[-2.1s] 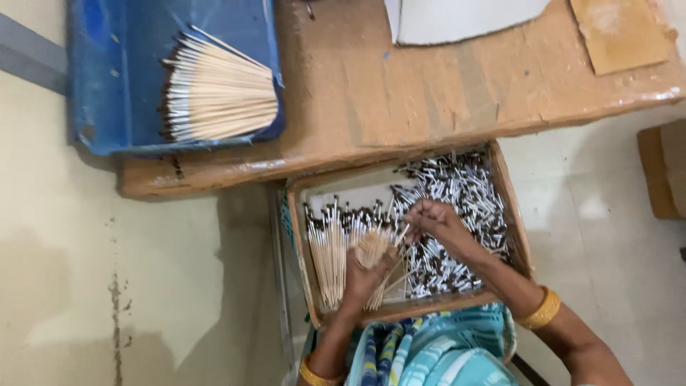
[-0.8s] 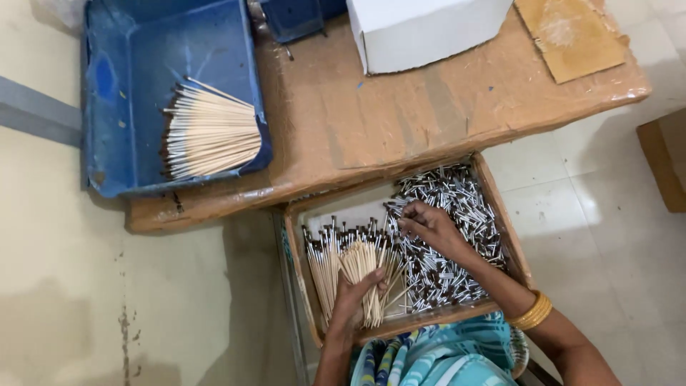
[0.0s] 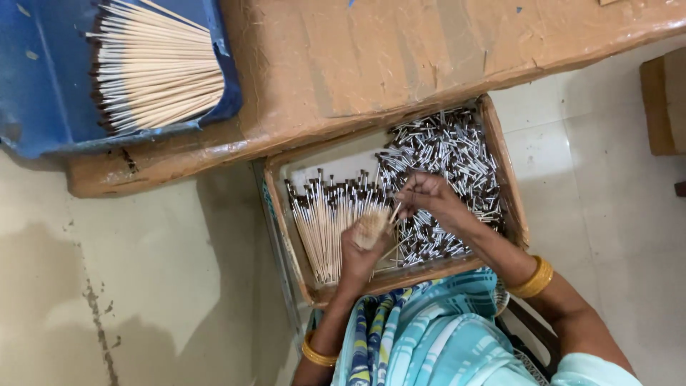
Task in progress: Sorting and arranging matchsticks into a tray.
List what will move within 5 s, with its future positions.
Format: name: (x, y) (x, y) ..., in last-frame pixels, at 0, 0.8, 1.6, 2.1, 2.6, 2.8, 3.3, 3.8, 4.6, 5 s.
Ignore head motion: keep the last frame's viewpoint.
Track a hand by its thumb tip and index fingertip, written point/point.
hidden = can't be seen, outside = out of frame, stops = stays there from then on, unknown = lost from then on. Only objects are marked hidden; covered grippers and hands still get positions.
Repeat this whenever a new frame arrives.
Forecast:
bundle of wooden sticks: (370, 231) (341, 233) (350, 229) (344, 243) (340, 232) (347, 230) (355, 227) (353, 233) (331, 240) (347, 229)
left hand: (385, 236)/(375, 215) (359, 238)/(356, 231) (369, 231)/(370, 222) (359, 241)/(350, 231) (354, 232)/(323, 228) (365, 227)/(371, 221) (376, 228)/(376, 221) (375, 234)/(374, 227) (348, 241)/(344, 233) (364, 229)/(369, 219)
right hand: (402, 193)/(403, 199) (399, 155)/(398, 158) (388, 190)/(389, 192) (399, 163)/(394, 155) (394, 147)/(391, 139) (394, 174)/(391, 177) (394, 185)/(396, 189) (391, 191)/(393, 193) (399, 148)/(387, 135) (389, 178)/(386, 181)

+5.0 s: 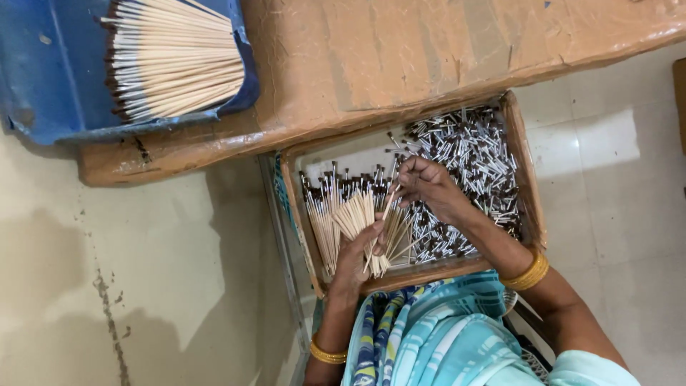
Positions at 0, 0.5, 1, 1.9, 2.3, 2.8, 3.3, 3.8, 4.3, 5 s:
bundle of wooden sticks: (359, 225) (380, 237) (341, 241) (363, 218) (338, 234) (345, 226) (359, 223) (342, 240) (355, 223) (340, 236)
left hand: (377, 226)/(381, 216) (390, 235)/(384, 221) (360, 241)/(353, 228) (382, 221)/(382, 216) (355, 236)/(353, 226) (363, 225)/(364, 215) (382, 225)/(375, 218) (358, 240)/(343, 226) (373, 224)/(376, 217) (354, 240)/(352, 229)
right hand: (405, 175)/(402, 178) (393, 188)/(394, 192) (405, 152)/(392, 136) (404, 176)/(405, 182) (395, 144)/(395, 126) (390, 162)/(387, 163) (399, 183)/(398, 188) (414, 155)/(402, 140) (400, 171)/(398, 178) (420, 154)/(418, 142)

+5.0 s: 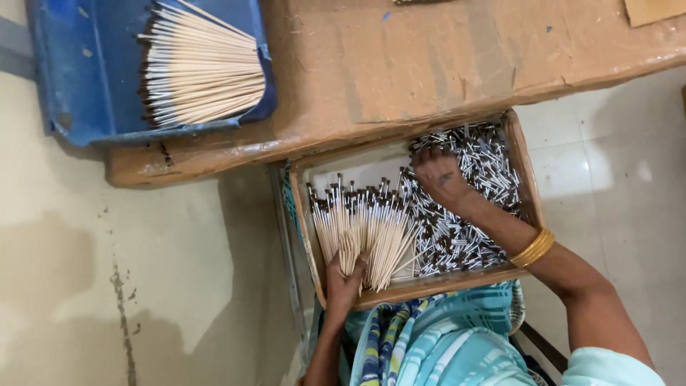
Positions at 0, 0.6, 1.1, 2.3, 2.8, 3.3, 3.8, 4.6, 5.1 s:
bundle of wooden sticks: (348, 253) (363, 233) (366, 235) (365, 233) (366, 258) (334, 238) (341, 242) (376, 257) (345, 248)
left hand: (363, 257)/(360, 246) (382, 232)/(386, 227) (392, 239)/(388, 234) (385, 233)/(390, 230) (369, 263)/(367, 247) (351, 240)/(348, 228) (355, 242)/(352, 232) (383, 254)/(379, 240) (359, 254)/(357, 245)
right hand: (427, 172)/(424, 161) (410, 184)/(408, 183) (406, 198)/(410, 201) (407, 195)/(404, 195) (404, 164)/(403, 150) (378, 235)/(375, 232) (375, 238)/(374, 234) (392, 208)/(391, 213) (425, 155)/(410, 146)

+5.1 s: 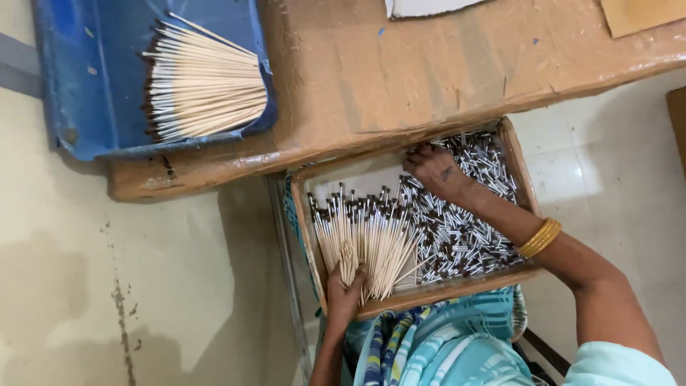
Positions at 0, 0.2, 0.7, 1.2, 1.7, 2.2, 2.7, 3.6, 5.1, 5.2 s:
bundle of wooden sticks: (348, 262) (347, 255) (367, 249) (370, 261) (347, 264) (363, 253) (365, 254) (348, 273) (343, 262) (350, 257)
left hand: (363, 268)/(361, 259) (365, 259)/(366, 252) (387, 251)/(388, 245) (375, 268)/(370, 251) (363, 265)/(369, 269) (382, 255)/(384, 246) (381, 258)/(380, 251) (362, 273)/(358, 261) (361, 263)/(364, 263) (364, 257)/(367, 256)
right hand: (425, 170)/(411, 161) (422, 173)/(412, 165) (413, 199)/(411, 205) (399, 202)/(396, 207) (403, 189)/(406, 182) (407, 206)/(403, 213) (393, 212)/(387, 219) (419, 183)/(412, 174) (414, 175)/(410, 171) (406, 177)/(409, 169)

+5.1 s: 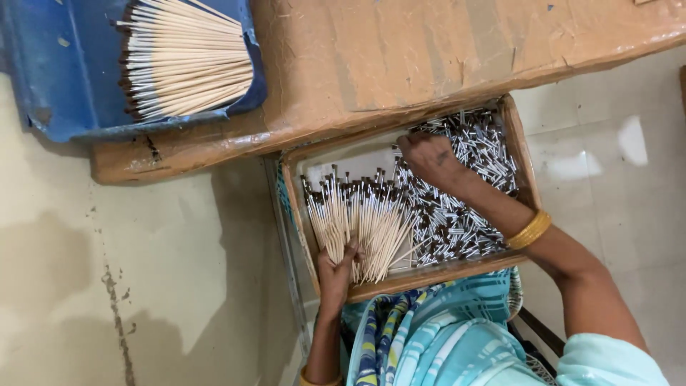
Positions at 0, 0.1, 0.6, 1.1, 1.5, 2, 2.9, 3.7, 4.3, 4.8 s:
bundle of wooden sticks: (337, 240) (344, 236) (358, 226) (377, 239) (370, 240) (351, 244) (361, 230) (347, 235) (369, 242) (348, 240)
left hand: (355, 242)/(358, 241) (358, 235)/(361, 234) (379, 228)/(384, 217) (390, 237)/(387, 226) (392, 237)/(387, 223) (366, 244)/(364, 236) (388, 228)/(389, 229) (368, 233)/(371, 226) (376, 243)/(375, 231) (366, 242)/(365, 234)
right hand: (413, 150)/(409, 146) (404, 152)/(409, 145) (411, 181)/(407, 183) (402, 194)/(402, 198) (399, 193)/(401, 196) (414, 156)/(407, 141) (403, 187)/(403, 191) (392, 172)/(392, 175) (396, 193)/(393, 193) (390, 170)/(391, 169)

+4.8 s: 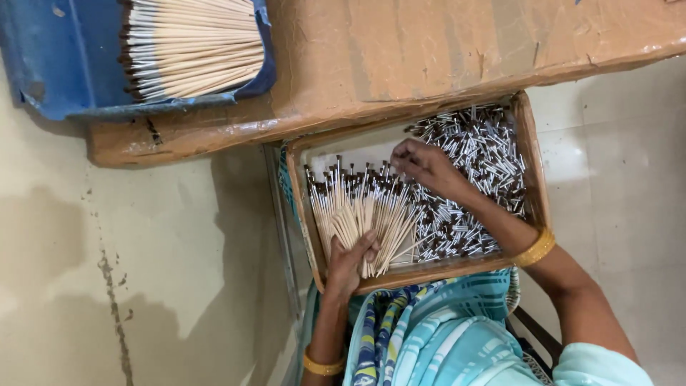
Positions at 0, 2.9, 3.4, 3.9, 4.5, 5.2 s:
bundle of wooden sticks: (350, 233) (349, 216) hidden hidden (350, 240) (370, 230)
right hand: (396, 162)/(397, 161) (421, 199)/(415, 199) (424, 168)/(427, 162) (421, 171)/(423, 164) (440, 197)/(433, 184) (424, 192)/(421, 190)

